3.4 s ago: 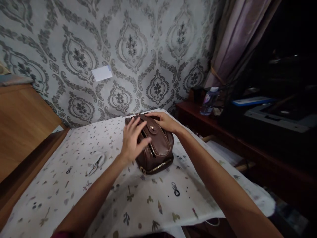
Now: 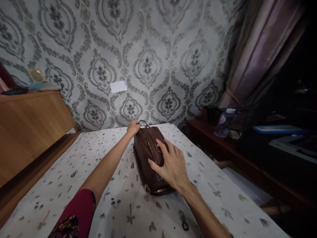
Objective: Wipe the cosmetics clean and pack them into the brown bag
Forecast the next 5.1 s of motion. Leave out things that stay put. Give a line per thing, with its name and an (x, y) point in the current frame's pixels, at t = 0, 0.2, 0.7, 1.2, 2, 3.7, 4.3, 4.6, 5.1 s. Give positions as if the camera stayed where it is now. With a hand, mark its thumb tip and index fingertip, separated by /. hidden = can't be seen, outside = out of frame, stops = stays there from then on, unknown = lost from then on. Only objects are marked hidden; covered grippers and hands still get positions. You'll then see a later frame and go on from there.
left hand: (141, 124)/(140, 124) (143, 124)/(142, 125) (152, 124)/(150, 122) unknown
right hand: (151, 158)/(156, 140) (151, 158)/(157, 141) (149, 157)/(156, 141) (142, 144)/(148, 130) (141, 145)/(148, 130) (142, 144)/(144, 133) stops

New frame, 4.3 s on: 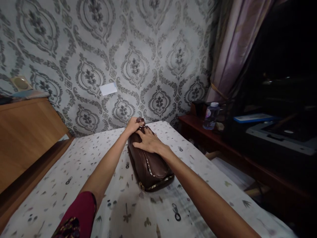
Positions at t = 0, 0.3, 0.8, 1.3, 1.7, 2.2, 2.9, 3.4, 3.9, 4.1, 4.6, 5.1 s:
left hand: (143, 123)/(142, 125) (137, 126)/(135, 127) (133, 126)/(133, 129) (143, 125)/(142, 123) (146, 124)/(144, 126) (136, 128)/(134, 130) (143, 130)/(142, 128) (149, 127)/(148, 130) (137, 131)/(135, 134) (136, 132)/(134, 136) (146, 132)/(145, 129) (155, 129)/(151, 133)
right hand: (133, 144)/(135, 133) (133, 144)/(136, 131) (134, 144)/(137, 133) (134, 147)/(140, 135) (135, 148)/(140, 137) (136, 153)/(141, 138) (137, 154)/(142, 140) (138, 155)/(143, 142) (140, 155)/(143, 143) (140, 155)/(142, 144) (142, 160)/(147, 145) (143, 161)/(147, 146)

